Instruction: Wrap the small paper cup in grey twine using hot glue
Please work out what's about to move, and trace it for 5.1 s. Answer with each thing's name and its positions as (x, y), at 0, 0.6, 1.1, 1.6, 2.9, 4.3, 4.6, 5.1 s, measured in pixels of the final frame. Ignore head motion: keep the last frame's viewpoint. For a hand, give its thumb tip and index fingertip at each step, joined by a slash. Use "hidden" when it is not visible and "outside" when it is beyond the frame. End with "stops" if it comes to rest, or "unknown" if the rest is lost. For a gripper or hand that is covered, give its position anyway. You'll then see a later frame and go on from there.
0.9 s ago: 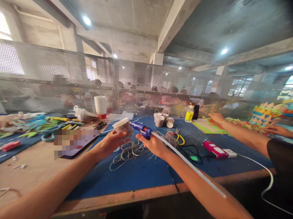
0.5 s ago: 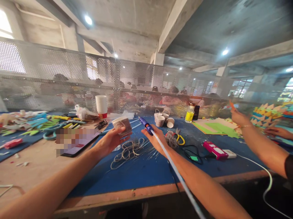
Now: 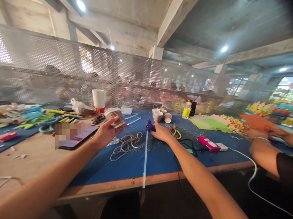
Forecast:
small twine-wrapped paper cup: (115, 118) (120, 122) (123, 122) (126, 124) (127, 126) stops
blue hot glue gun: (150, 127) (149, 131) (158, 132) stops
left hand: (119, 118)/(119, 117) (124, 123)/(127, 122) (129, 125)/(129, 120) (131, 126)/(132, 122) (132, 127)/(134, 125) stops
right hand: (153, 132)/(154, 127) (154, 134)/(152, 129) (128, 124)/(131, 126) (133, 125)/(135, 126) stops

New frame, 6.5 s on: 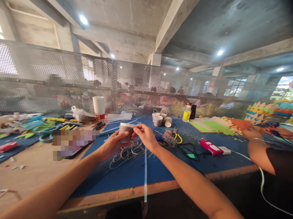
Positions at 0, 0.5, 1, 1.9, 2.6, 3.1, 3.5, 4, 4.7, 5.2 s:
blue hot glue gun: (158, 138) (158, 138) (158, 138) (148, 136) (147, 123) (141, 130) stops
left hand: (129, 132)/(133, 131) (127, 131)/(129, 129) (128, 131)/(130, 132) (125, 133)/(128, 130) (122, 131)/(128, 128) stops
right hand: (134, 128)/(135, 130) (130, 134)/(131, 134) (127, 140)/(125, 136) (154, 138)/(153, 134) (145, 127)/(146, 128) (137, 136)/(140, 137) (137, 135)/(144, 137) stops

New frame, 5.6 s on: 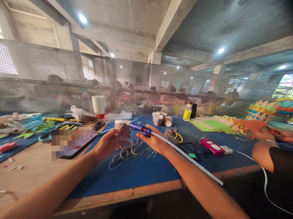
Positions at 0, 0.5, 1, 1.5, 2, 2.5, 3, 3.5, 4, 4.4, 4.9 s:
blue hot glue gun: (141, 130) (142, 129) (142, 129) (143, 129) (143, 128) (143, 128) (144, 128) (148, 126) (146, 136) (157, 138) (157, 138)
right hand: (137, 135)/(145, 136) (137, 134)/(145, 136) (138, 134)/(146, 136) (138, 134)/(145, 136) (139, 133)/(145, 135) (139, 133)/(145, 135) (139, 133)/(144, 135) (150, 133)/(151, 127) (151, 140)/(150, 135) (147, 133)/(146, 132) (124, 134)/(128, 133)

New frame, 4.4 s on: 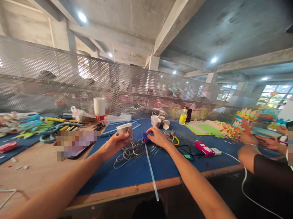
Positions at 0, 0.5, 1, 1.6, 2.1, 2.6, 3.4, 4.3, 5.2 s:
right hand: (147, 136)/(147, 134) (128, 136)/(131, 135) (134, 133)/(135, 131) (135, 129)/(136, 132) stops

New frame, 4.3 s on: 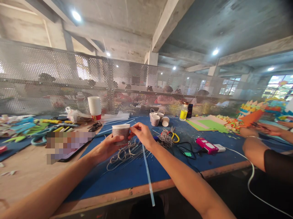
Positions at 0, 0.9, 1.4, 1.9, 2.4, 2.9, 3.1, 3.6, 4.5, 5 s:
blue hot glue gun: (156, 138) (156, 138) (156, 138) (156, 138) (156, 138) (156, 138) (156, 138) (144, 138) (142, 125) (139, 127)
left hand: (124, 137)/(130, 131) (123, 138)/(129, 131) (124, 136)/(129, 128) (124, 133)/(129, 129) (122, 130)/(125, 131) (122, 132)/(122, 132) (121, 133)/(123, 129) (122, 132)/(125, 130) stops
right hand: (128, 126)/(132, 130) (128, 126)/(133, 130) (131, 124)/(131, 129) (128, 131)/(130, 128) (125, 137)/(122, 135) (126, 142)/(120, 143) (133, 133)/(128, 132) (151, 140)/(149, 136) (140, 130)/(141, 130) (137, 133)/(138, 132)

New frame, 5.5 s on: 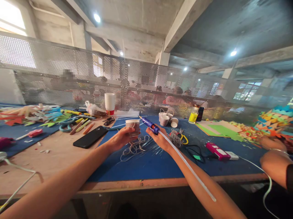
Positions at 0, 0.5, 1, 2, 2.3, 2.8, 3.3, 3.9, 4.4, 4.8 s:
blue hot glue gun: (151, 125) (149, 128) stops
right hand: (148, 130)/(148, 131) (146, 133)/(150, 135) stops

